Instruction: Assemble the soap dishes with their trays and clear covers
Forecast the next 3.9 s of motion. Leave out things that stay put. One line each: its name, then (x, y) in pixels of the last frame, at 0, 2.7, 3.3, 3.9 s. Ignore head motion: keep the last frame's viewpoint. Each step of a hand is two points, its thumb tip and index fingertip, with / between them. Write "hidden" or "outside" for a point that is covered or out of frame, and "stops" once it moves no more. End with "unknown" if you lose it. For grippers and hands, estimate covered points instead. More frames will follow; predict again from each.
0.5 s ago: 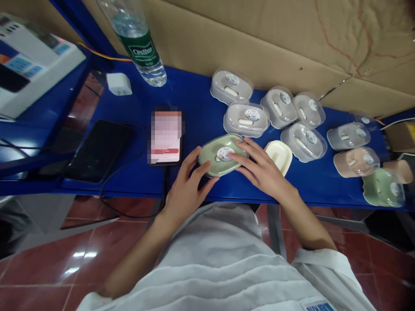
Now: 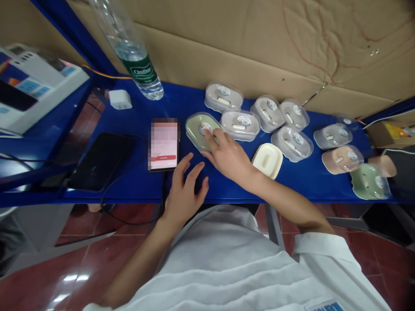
green soap dish with clear cover: (203, 131) (196, 110) stops
cream soap dish base: (267, 162) (228, 163) (222, 172) (225, 173)
clear cover with sticker: (345, 123) (320, 133) (260, 157) (260, 157)
peach soap tray: (383, 165) (383, 165) (371, 152) (365, 146)
green soap dish with clear cover: (370, 181) (370, 181) (370, 181) (354, 165)
left hand: (204, 178)/(205, 164) (213, 182)/(215, 175) (211, 187)/(208, 182) (214, 186)/(211, 181)
right hand: (204, 151)/(201, 131) (321, 130)/(350, 105) (361, 154)/(372, 141) (361, 148)/(360, 148)

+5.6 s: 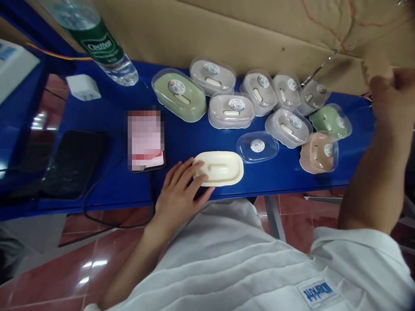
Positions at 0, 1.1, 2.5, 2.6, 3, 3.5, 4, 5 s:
clear cover with sticker: (257, 147) (257, 147) (229, 163) (217, 164) (215, 163) (220, 158) (217, 151) (213, 137)
peach soap tray: (378, 67) (216, 167) (214, 165) (213, 166) (212, 165) (220, 163) (218, 159) (213, 136)
left hand: (208, 185)/(208, 178) (207, 187)/(205, 180) (204, 182)/(199, 162) (204, 182)/(197, 160) (205, 183)/(199, 161) (205, 180)/(202, 158) (205, 170)/(206, 147) (157, 121)/(130, 99)
right hand: (373, 87)/(371, 81) (231, 187)/(219, 180) (239, 184)/(236, 162) (229, 188)/(221, 169) (226, 183)/(214, 168) (227, 177)/(219, 160) (228, 172)/(220, 155) (223, 154)/(213, 131)

